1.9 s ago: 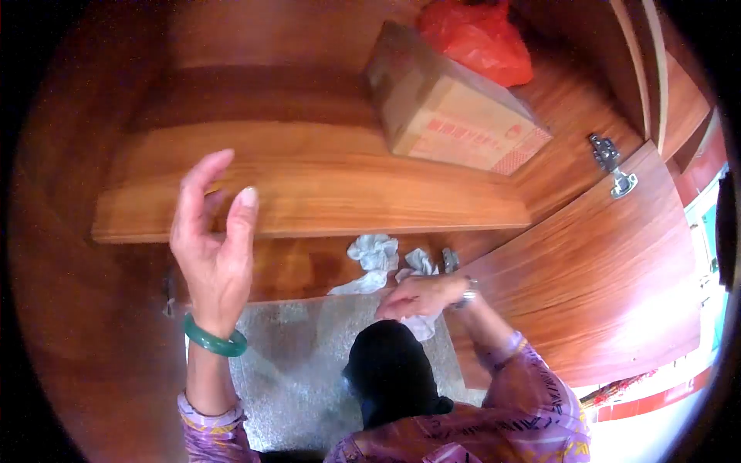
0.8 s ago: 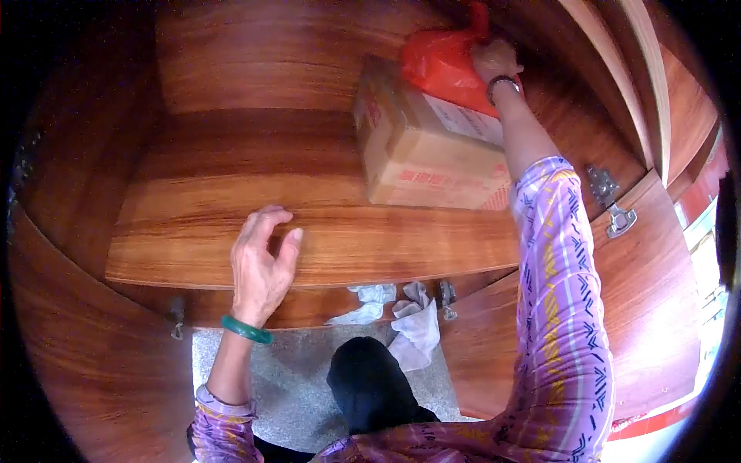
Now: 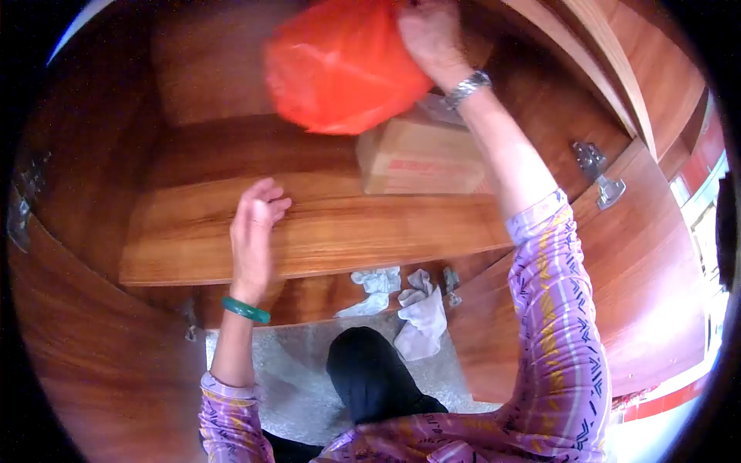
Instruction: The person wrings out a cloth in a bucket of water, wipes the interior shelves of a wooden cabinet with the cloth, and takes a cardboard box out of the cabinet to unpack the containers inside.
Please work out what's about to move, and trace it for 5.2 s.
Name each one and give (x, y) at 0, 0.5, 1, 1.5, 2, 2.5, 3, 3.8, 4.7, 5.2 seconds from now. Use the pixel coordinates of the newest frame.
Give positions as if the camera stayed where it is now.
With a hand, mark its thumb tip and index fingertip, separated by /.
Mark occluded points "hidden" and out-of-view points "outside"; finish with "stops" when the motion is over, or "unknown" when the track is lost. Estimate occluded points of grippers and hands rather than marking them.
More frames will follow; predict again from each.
red plastic bag: (345, 67) (194, 245) (197, 397) (244, 378) (231, 329) (221, 281) (211, 274) (196, 276) (225, 295) (225, 295)
cardboard box: (423, 153) (423, 153) (423, 153) (423, 153) (423, 153) (423, 153) (423, 153) (423, 153) (469, 109) (470, 110)
right hand: (392, 5)/(402, 17) (185, 137)/(202, 121) (182, 367)/(172, 360) (203, 370)/(202, 362) (207, 305)/(213, 300) (211, 255)/(221, 256) (200, 247)/(214, 244) (226, 282)/(230, 288) (557, 143)/(563, 152) (557, 143)/(564, 149)

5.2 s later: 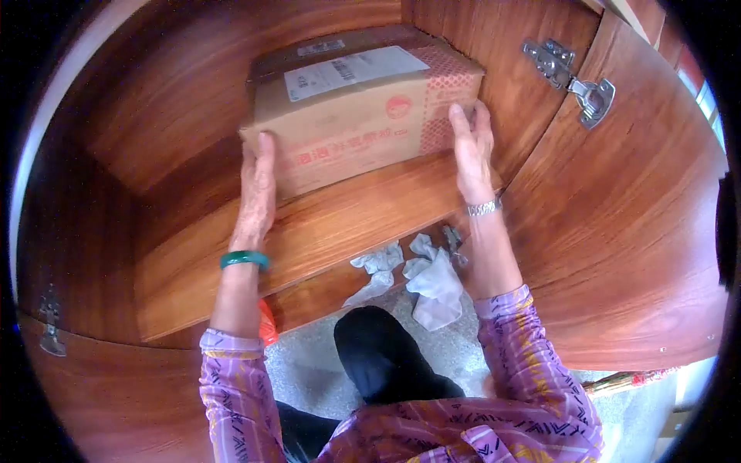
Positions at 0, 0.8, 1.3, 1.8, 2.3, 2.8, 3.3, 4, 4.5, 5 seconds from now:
cardboard box: (361, 113) (347, 188) (358, 180) (364, 228) (378, 350) (371, 403) (351, 400) (336, 403) (333, 391) (331, 392)
left hand: (258, 135)/(262, 127) (162, 257)/(212, 223) (177, 204)/(243, 180) (151, 256)/(222, 228) (173, 357)/(216, 343) (218, 404)/(251, 391) (241, 420)/(265, 405) (253, 429)/(268, 416) (264, 422)/(266, 408) (262, 413)/(269, 403)
right hand: (452, 110)/(474, 101) (520, 168)/(492, 158) (499, 148)/(472, 149) (541, 225)/(515, 216) (568, 330)/(543, 314) (564, 393)/(536, 377) (468, 357)/(441, 358) (398, 345)/(391, 357) (390, 342)/(385, 352) (388, 357)/(387, 338)

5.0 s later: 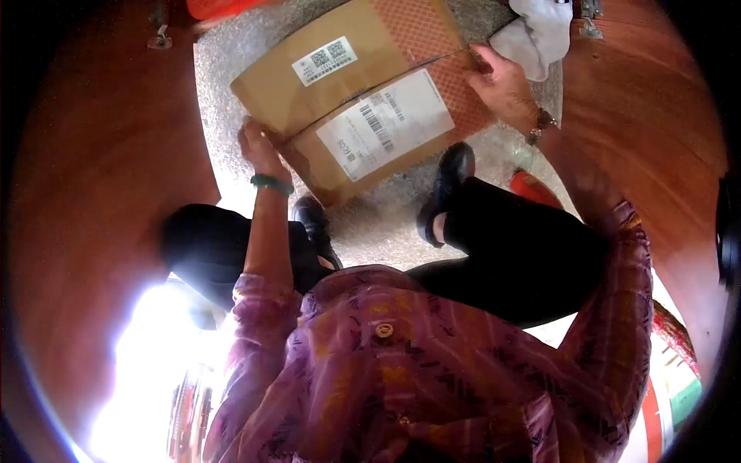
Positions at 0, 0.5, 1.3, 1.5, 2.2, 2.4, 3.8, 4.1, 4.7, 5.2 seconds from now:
cardboard box: (359, 98) (356, 106) (382, 138) (387, 133) (362, 113) (363, 104) (364, 106) (341, 131) (338, 147) (338, 147)
translucent white plastic wrap: hidden (363, 87) (363, 87) (363, 87) (363, 87) (363, 87) (363, 87) (363, 87) (319, 94) (373, 154)
left hand: (255, 119)/(266, 107) (269, 161)/(279, 151) (334, 106)/(335, 59) (323, 99)/(326, 52) (248, 3)/outside (280, 4)/outside (278, 85)/(289, 52) (228, 166)/(237, 88) (253, 157)/(274, 92) (307, 196)/(349, 178)
right hand: (467, 71)/(469, 50) (486, 52)/(485, 61) (454, 138)/(457, 131) (452, 142)/(451, 136) (436, 123)/(413, 103) (424, 114)/(392, 90) (508, 22)/outside (498, 19)/outside (363, 82)/(347, 60) (429, 201)/(451, 182)

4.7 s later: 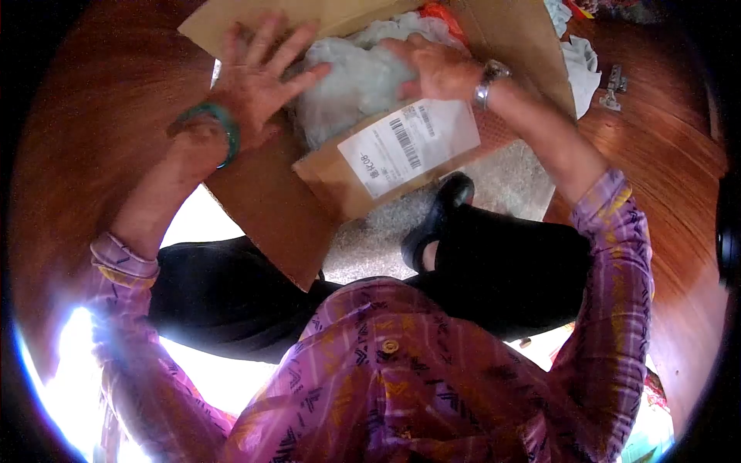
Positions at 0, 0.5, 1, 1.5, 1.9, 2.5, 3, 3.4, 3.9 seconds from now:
translucent white plastic wrap: (359, 79) (422, 157) (401, 179) (413, 192) (425, 195) (425, 202) (428, 207) (419, 191) (400, 116)
left hand: (264, 128)/(311, 61) (323, 186)/(376, 176) (324, 210)/(371, 199) (328, 201)/(379, 169) (341, 225)/(407, 209) (374, 222)/(411, 134) (348, 266)/(405, 197) (346, 240)/(376, 179) (328, 89)/(354, 97)
right hand: (404, 81)/(392, 54) (469, 217)/(488, 202) (445, 162)/(420, 141) (424, 183)/(403, 148) (452, 188)/(420, 146) (454, 175)/(434, 162) (476, 187)/(446, 153) (490, 151)/(472, 131) (493, 83)/(480, 59)

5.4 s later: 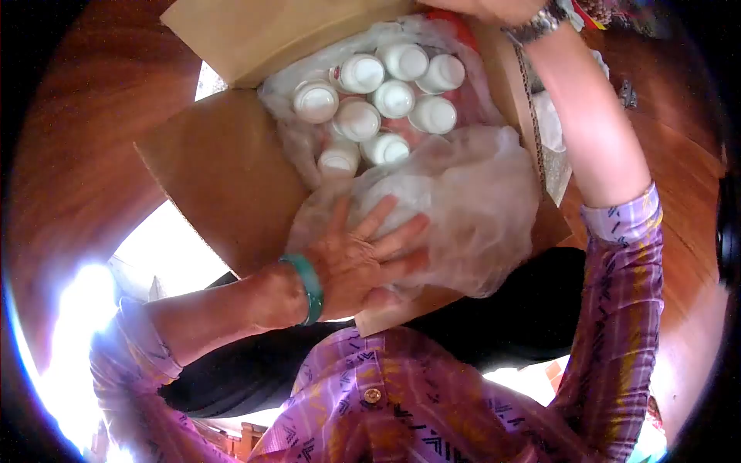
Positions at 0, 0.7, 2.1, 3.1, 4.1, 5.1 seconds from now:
cardboard box: (365, 145) (376, 162) stops
translucent white plastic wrap: (440, 208) (455, 175) (423, 192) (417, 201) (428, 209) (430, 207)
white cup with red markings: (361, 73) (361, 73) (319, 77) (342, 82) (361, 80) (361, 80)
left hand: (386, 294)/(420, 255) (387, 228)/(416, 207) (371, 240)/(411, 215) (371, 195)/(367, 139) (347, 245)/(383, 191) (360, 246)/(400, 183)
right hand: outside (448, 36)/(441, 8) (317, 65)/(294, 61) (366, 123)/(365, 101) (462, 200)/(434, 170) (467, 198)/(453, 183)

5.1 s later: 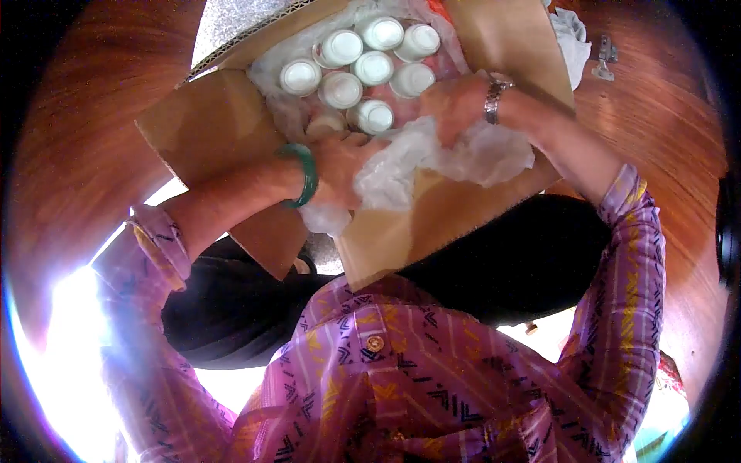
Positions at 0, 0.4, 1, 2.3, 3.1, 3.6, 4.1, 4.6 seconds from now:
translucent white plastic wrap: (417, 156) (415, 145) (403, 147) (422, 152) (390, 173) (385, 173) (395, 147) (405, 144)
left hand: (354, 198)/(387, 137) (345, 174)/(371, 133) (369, 175)/(386, 142) (383, 187)/(386, 157) (280, 24)/outside (349, 132)/(358, 100) (352, 185)/(375, 166) (361, 185)/(396, 143)
right hand: (451, 144)/(438, 133) (435, 127)/(394, 104) (439, 119)/(418, 114) (461, 137)/(446, 124) (457, 143)/(420, 135) (443, 141)/(418, 139) (423, 130)/(408, 114) (417, 125)/(424, 119)

